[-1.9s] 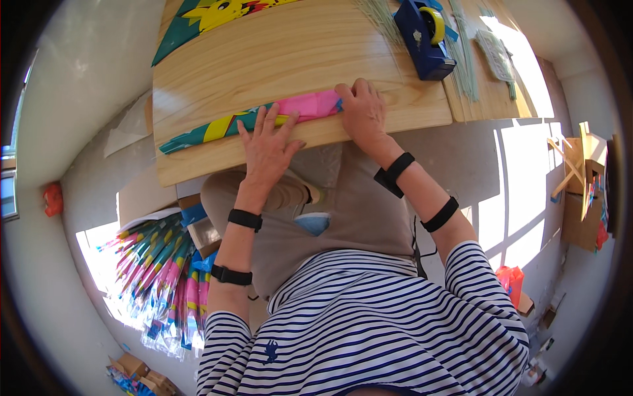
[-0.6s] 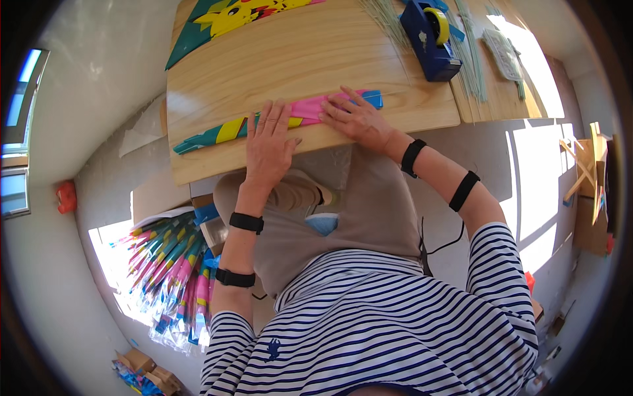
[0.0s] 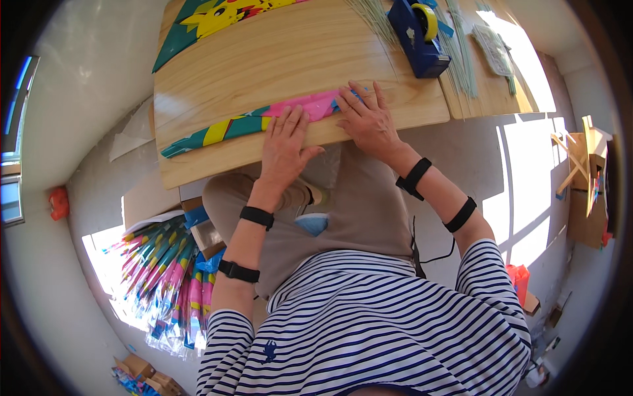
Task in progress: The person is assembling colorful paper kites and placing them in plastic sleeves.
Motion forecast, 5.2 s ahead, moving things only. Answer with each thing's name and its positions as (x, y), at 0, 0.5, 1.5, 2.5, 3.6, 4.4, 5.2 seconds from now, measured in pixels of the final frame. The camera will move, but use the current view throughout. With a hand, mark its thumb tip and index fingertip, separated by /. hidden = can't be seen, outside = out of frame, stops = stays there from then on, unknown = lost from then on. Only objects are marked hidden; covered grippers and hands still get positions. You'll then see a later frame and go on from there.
rolled teal, yellow and pink kite: (265, 118) (263, 118) (268, 99) (277, 94) (151, 202) (276, 41) (279, 56)
clear plastic sleeve: hidden hidden hidden (215, 232) (166, 245) (259, 165) (257, 85)
right hand: (341, 122)/(340, 99) (348, 120)/(346, 102) (335, 91)/(331, 80) (343, 91)/(336, 83) (230, 191)/(214, 190) (374, 135)/(345, 110) (308, 88)/(300, 81)

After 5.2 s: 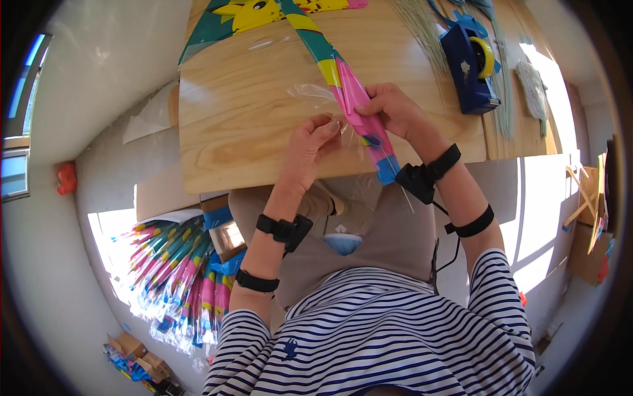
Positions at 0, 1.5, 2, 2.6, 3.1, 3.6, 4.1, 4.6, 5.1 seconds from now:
rolled teal, yellow and pink kite: (328, 67) (444, 227) (433, 225) (426, 225) (419, 221) (412, 220) (408, 203) (406, 210) (408, 210)
clear plastic sleeve: (302, 97) (290, 123) (288, 125) (289, 126) (289, 124) (287, 124) (297, 124) (294, 132) (291, 138)
left hand: (331, 123)/(332, 116) (340, 134)/(336, 132) (344, 137)/(344, 134) (353, 154)/(351, 136) (354, 157)/(352, 133) (355, 147)/(362, 142) (374, 173)/(380, 173) (351, 165)/(353, 171) (351, 170)/(350, 175)
right hand: (356, 108)/(348, 99) (477, 286)/(475, 278) (472, 282)/(469, 274) (465, 282)/(462, 272) (459, 284)/(454, 275) (455, 282)/(450, 272) (449, 262)/(443, 247) (453, 268)/(445, 253) (460, 255)/(454, 244)

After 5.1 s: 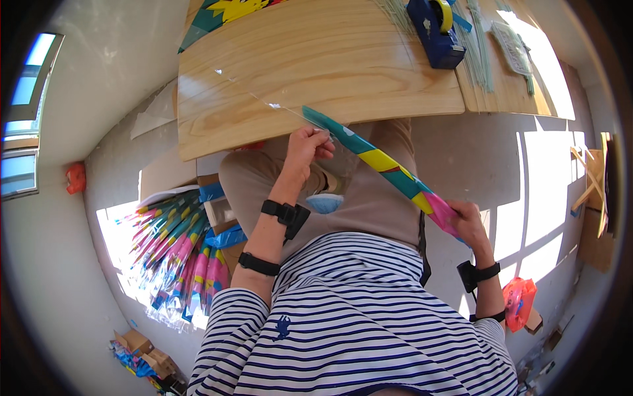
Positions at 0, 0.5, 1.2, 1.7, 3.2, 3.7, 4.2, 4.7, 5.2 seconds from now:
rolled teal, yellow and pink kite: (391, 171) (355, 137) (306, 117) (275, 86) outside outside outside (266, 16) (258, 18)
clear plastic sleeve: (269, 104) (294, 96) (272, 95) (253, 69) outside outside outside (272, 26) (265, 27)
left hand: (326, 131)/(326, 136) (360, 158)/(359, 161) (326, 127)/(327, 122) (300, 99)/(294, 90) (172, 91)/(230, 41) (190, 92)/(266, 27) (230, 14)/(254, 10) (270, 70)/(257, 57) (307, 101)/(314, 82)
right hand: (451, 218)/(443, 206) (402, 193)/(400, 161) (356, 172)/(351, 142) (342, 152)/(348, 154) unknown

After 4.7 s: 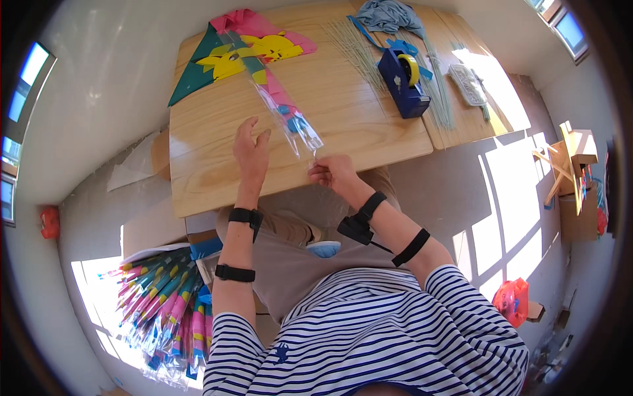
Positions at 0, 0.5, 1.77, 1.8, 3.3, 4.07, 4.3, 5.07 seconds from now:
left hand: (264, 131)/(251, 118) (298, 159)/(303, 141) (293, 165)/(301, 151) (293, 165)/(301, 151) (304, 187)/(305, 179) (315, 203)/(314, 197) (308, 202)/(308, 199) (311, 198)/(312, 195)
right hand: (317, 157)/(315, 163) (313, 170)/(311, 168) (303, 174)/(298, 168) (304, 174)/(298, 167) (332, 207)/(327, 208) (329, 203)/(323, 200) (334, 198)/(329, 195) (336, 191)/(334, 188)

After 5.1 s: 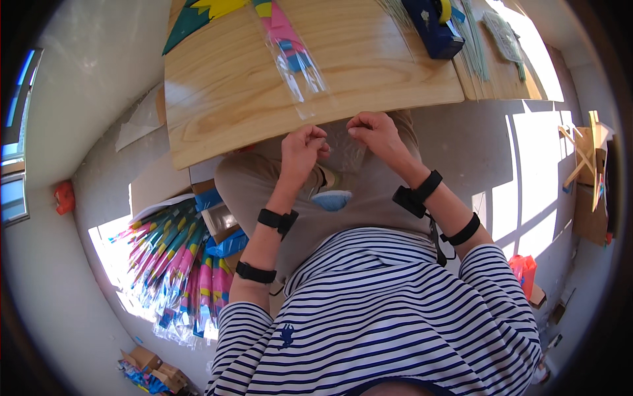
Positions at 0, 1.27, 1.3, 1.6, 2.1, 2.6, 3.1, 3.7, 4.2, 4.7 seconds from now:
left hand: (322, 141)/(323, 138) (304, 122)/(298, 107) (307, 122)/(303, 107) (305, 131)/(304, 117) (300, 92)/(297, 68) (311, 135)/(306, 110) (302, 120)/(302, 116) (338, 153)/(330, 116) (337, 154)/(324, 114) (336, 149)/(327, 111)
right hand: (351, 134)/(349, 130) (350, 149)/(347, 144) (351, 148)/(349, 141) (342, 135)/(334, 133) (316, 86)/(307, 67) (340, 126)/(329, 97) (335, 108)/(336, 102) (335, 104)/(338, 100) (334, 104)/(337, 99) (335, 129)/(330, 102)

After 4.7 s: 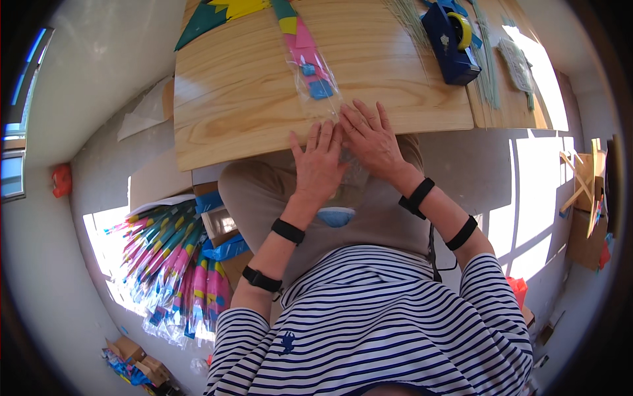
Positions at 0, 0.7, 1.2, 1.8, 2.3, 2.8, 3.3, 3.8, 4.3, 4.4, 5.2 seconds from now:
rolled teal, yellow and pink kite: (289, 26) (295, 41) (269, 110) (118, 298) (164, 235) hidden hidden hidden hidden hidden hidden
clear plastic sleeve: (295, 38) (298, 50) (230, 187) (114, 310) (161, 239) hidden hidden hidden hidden hidden hidden
flat Pikachu kite sheet: (237, 6) (237, 6) (237, 6) (237, 6) (237, 6) (237, 6) outside outside outside outside (336, 48)
left hand: (345, 165)/(340, 126) (314, 174)/(313, 146) (267, 134)/(261, 113) (110, 326)/(109, 327) (160, 240)/(154, 245) (170, 68)/(164, 68) (180, 46)/(178, 49) (174, 39)/(172, 40) (202, 33)/(199, 33) (227, 36)/(224, 35) (277, 100)/(274, 75)
right hand: (345, 144)/(343, 117) (354, 151)/(350, 147) (310, 318)/(308, 326) (291, 229)/(285, 226) (313, 145)/(314, 136) (312, 82)/(307, 56) (310, 87)/(304, 56) (310, 86)/(304, 57) (307, 87)/(304, 60) (305, 76)/(307, 53) (389, 111)/(384, 105)

